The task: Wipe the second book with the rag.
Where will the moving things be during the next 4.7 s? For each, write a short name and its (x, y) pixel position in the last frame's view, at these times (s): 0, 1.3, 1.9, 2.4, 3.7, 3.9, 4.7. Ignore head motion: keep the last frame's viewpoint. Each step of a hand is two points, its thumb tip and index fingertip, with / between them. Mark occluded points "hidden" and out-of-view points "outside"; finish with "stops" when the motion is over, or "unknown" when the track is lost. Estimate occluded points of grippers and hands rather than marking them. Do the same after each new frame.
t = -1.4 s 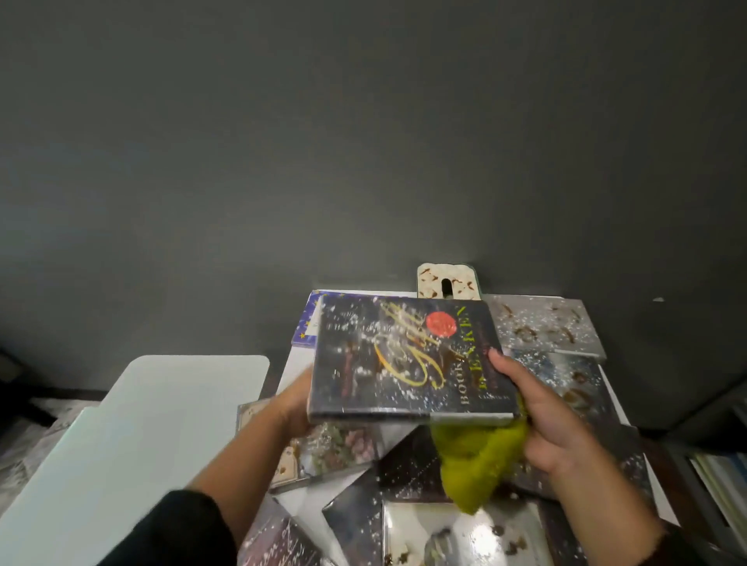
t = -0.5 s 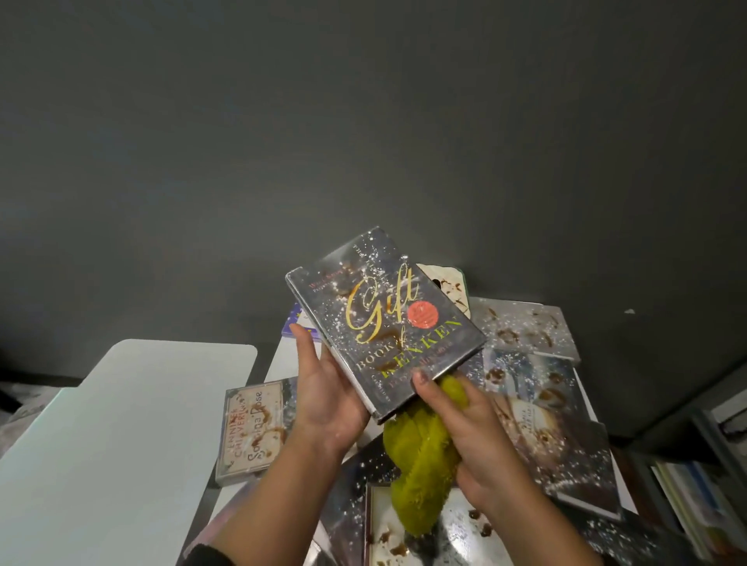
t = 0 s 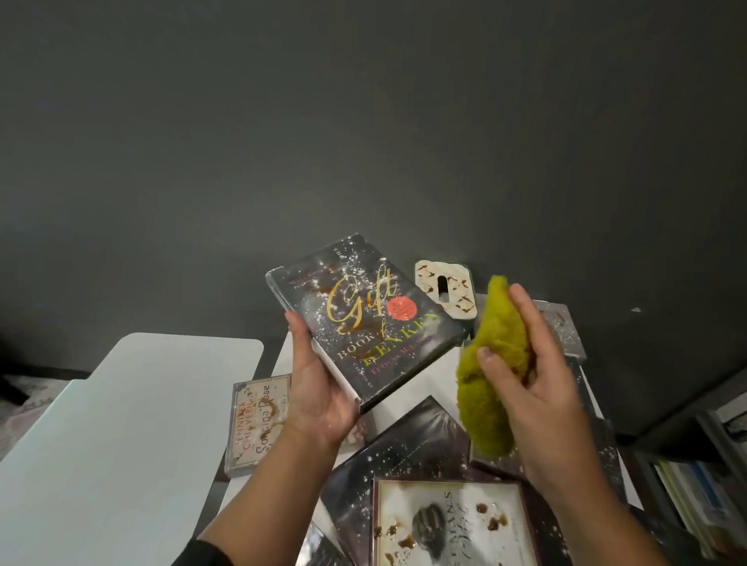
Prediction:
black Gift Book of KenKen: (364, 319) (374, 321) (374, 324) (393, 330) (387, 340) (387, 349) (399, 369)
yellow-green rag: (493, 368) (390, 425) (387, 431) (400, 421) (425, 392) (399, 425) (417, 416)
left hand: (294, 309)/(358, 294) (345, 315)/(402, 326) (348, 321)/(407, 340) (362, 328)/(421, 348) (351, 328)/(407, 338) (374, 343)/(398, 342) (410, 444)/(393, 366)
right hand: (470, 350)/(509, 284) (360, 391)/(371, 356) (351, 383)/(360, 349) (364, 378)/(375, 348) (405, 372)/(407, 333) (378, 397)/(373, 352) (378, 396)/(369, 360)

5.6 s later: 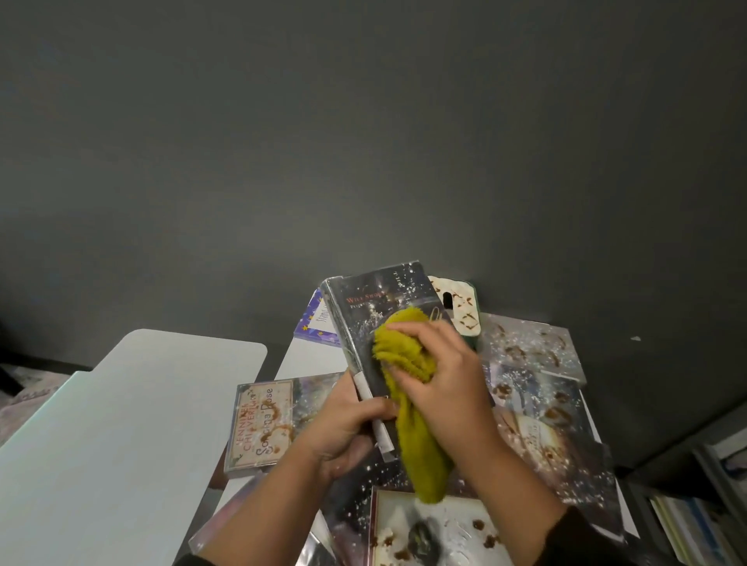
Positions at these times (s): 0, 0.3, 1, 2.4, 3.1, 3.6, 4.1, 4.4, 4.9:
black Gift Book of KenKen: (400, 350) (408, 353) (421, 370) (435, 389) (436, 393) (428, 382) (413, 381) (401, 365) (395, 362)
yellow-green rag: (411, 399) (438, 389) (436, 393) (437, 392) (410, 397) (414, 394) (449, 399) (394, 422) (371, 412)
left hand: (406, 416)/(412, 368) (403, 419)/(407, 366) (408, 425)/(416, 374) (414, 450)/(427, 377) (409, 453)/(422, 373) (409, 444)/(420, 369) (411, 402)/(401, 364) (379, 358)/(390, 343) (359, 348)/(397, 362)
right hand: (385, 368)/(384, 325) (413, 343)/(421, 315) (413, 358)/(417, 319) (414, 351)/(421, 313) (387, 361)/(398, 320) (392, 370)/(400, 328) (435, 344)/(456, 318) (375, 392)/(383, 349) (332, 408)/(355, 349)

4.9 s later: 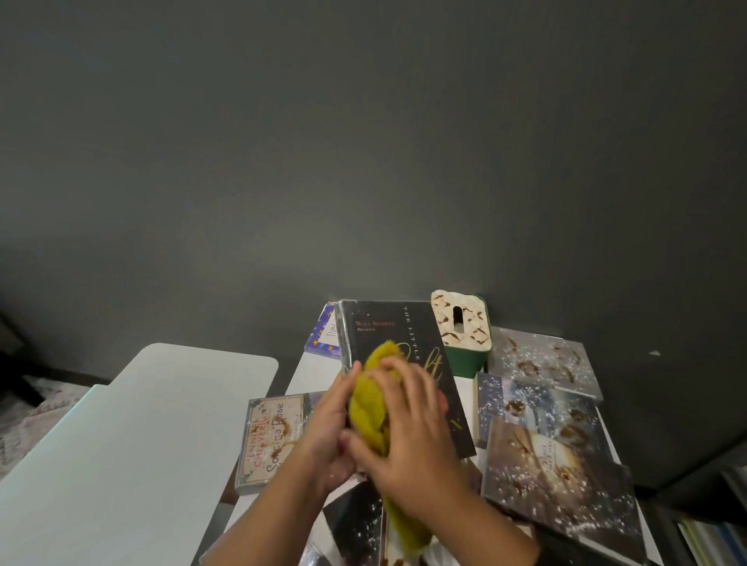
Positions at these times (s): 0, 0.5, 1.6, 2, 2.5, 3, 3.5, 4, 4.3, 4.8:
black Gift Book of KenKen: (404, 380) (404, 346) (454, 403) (454, 405) (427, 377) (426, 376) (435, 381) (403, 373) (366, 342) (353, 323)
yellow-green rag: (379, 432) (442, 402) (421, 408) (414, 407) (380, 426) (417, 416) (483, 371) (470, 392) (430, 389) (403, 375)
left hand: (367, 366)/(406, 380) (376, 336)/(401, 344) (415, 417)/(420, 377) (412, 412)/(417, 373) (366, 350)/(390, 359) (364, 352)/(390, 346) (416, 404)/(408, 357) (371, 411)/(401, 362) (325, 363)/(309, 325) (306, 331)/(307, 324)
right hand: (341, 427)/(363, 367) (408, 396)/(428, 348) (394, 355)/(395, 326) (387, 361)/(387, 328) (365, 419)/(368, 382) (405, 385)/(414, 355) (514, 307)/(524, 304) (448, 342)/(441, 340) (414, 344)/(408, 345) (381, 342)/(397, 333)

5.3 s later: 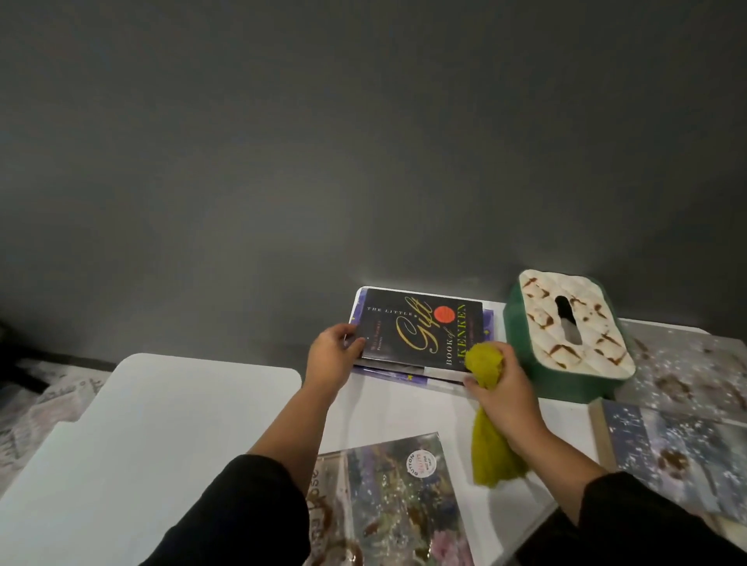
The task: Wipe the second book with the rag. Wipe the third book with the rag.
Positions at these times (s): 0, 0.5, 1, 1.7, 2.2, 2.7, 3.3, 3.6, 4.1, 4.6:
black Gift Book of KenKen: (419, 333) (404, 346) stops
yellow-green rag: (490, 417) (467, 393) (393, 355) (434, 365) (462, 390) (484, 397) outside outside outside outside
pink-brown Peace Warrior book: (718, 534) (718, 534) (718, 534) (718, 534) (718, 534) (718, 534) (718, 534) (718, 534) (686, 557) (708, 545)
left hand: (362, 340)/(358, 332) (356, 354)/(351, 352) (349, 359)/(356, 341) (353, 355)/(353, 338) (351, 364)/(350, 340) (382, 361)/(361, 332) (587, 439)/(558, 399) (672, 546)/(622, 497) (676, 547)/(639, 530) (704, 527)/(698, 516)
right hand: (459, 378)/(477, 347) (443, 370)/(465, 329) (366, 350)/(351, 303) (444, 376)/(436, 319) (454, 393)/(464, 344) (495, 408)/(492, 336) outside outside outside outside

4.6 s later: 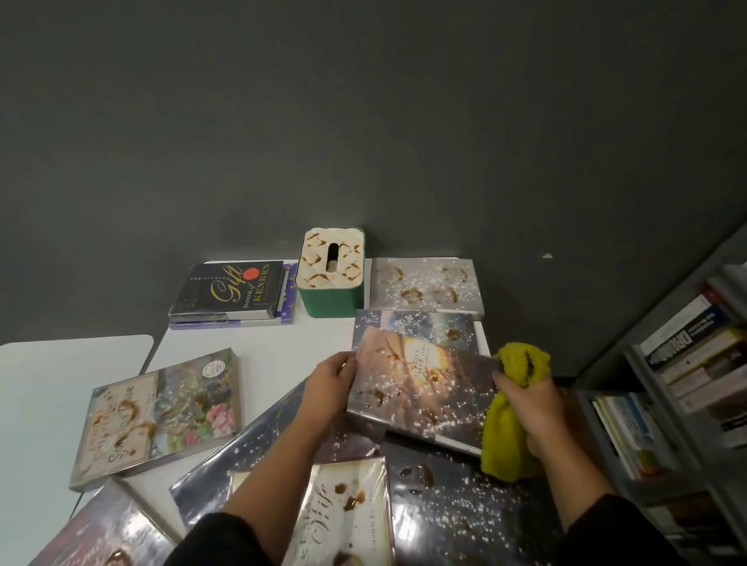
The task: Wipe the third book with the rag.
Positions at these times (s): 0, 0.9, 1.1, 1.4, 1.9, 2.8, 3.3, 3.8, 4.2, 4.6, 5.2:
yellow-green rag: (514, 411) (349, 353) (337, 352) (328, 356) (268, 363) (226, 371) (238, 359) (237, 360) (198, 380) (228, 352) (194, 376)
pink-brown Peace Warrior book: (423, 391) (258, 306) (251, 304) (200, 286) (206, 296) (192, 291) (201, 300) (200, 308) (186, 307) (184, 302) (201, 307)
left hand: (352, 356)/(364, 355) (130, 308)/(274, 283) (143, 300)/(271, 279) (108, 285)/(226, 268) (123, 288)/(233, 285) (105, 285)/(227, 281) (118, 302)/(232, 298) (121, 309)/(227, 304) (108, 303)/(202, 296) (106, 297)/(210, 299) (125, 301)/(224, 309)
right hand: (493, 373)/(501, 365) (334, 318)/(327, 323) (321, 318)/(319, 315) (310, 310)/(343, 299) (279, 358)/(241, 307) (198, 359)/(217, 319) (231, 365)/(218, 312) (231, 366)/(216, 319) (202, 391)/(174, 341) (223, 359)/(211, 309) (196, 385)/(171, 338)

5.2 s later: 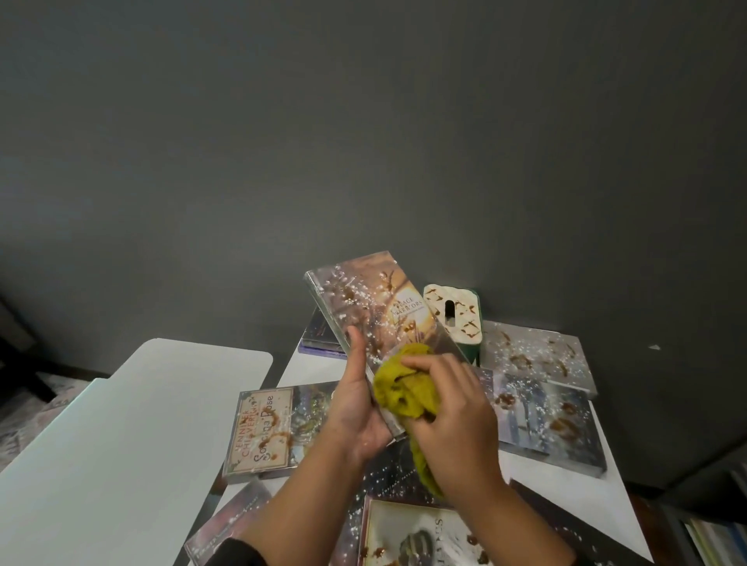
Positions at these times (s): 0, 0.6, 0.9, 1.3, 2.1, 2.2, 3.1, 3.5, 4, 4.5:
yellow-green rag: (407, 397) (409, 394) (453, 373) (442, 379) (403, 403) (414, 386) (409, 392) (408, 389) (404, 391) (411, 390)
pink-brown Peace Warrior book: (389, 340) (391, 355) (392, 353) (396, 361) (390, 363) (391, 362) (400, 358) (406, 359) (404, 360) (410, 364)
left hand: (361, 325)/(433, 345) (364, 341)/(432, 355) (361, 341)/(432, 354) (369, 348)/(440, 364) (390, 360)/(432, 364) (426, 399)/(430, 376) (421, 423)/(428, 383) (428, 427)/(436, 387) (420, 428)/(429, 386) (420, 436)/(430, 394)
right hand: (399, 405)/(400, 362) (400, 403)/(401, 361) (442, 367)/(453, 334) (429, 370)/(437, 336) (390, 400)/(392, 363) (408, 377)/(407, 343) (393, 393)/(399, 356) (395, 392)/(402, 354) (398, 398)/(400, 359) (403, 394)/(404, 354)

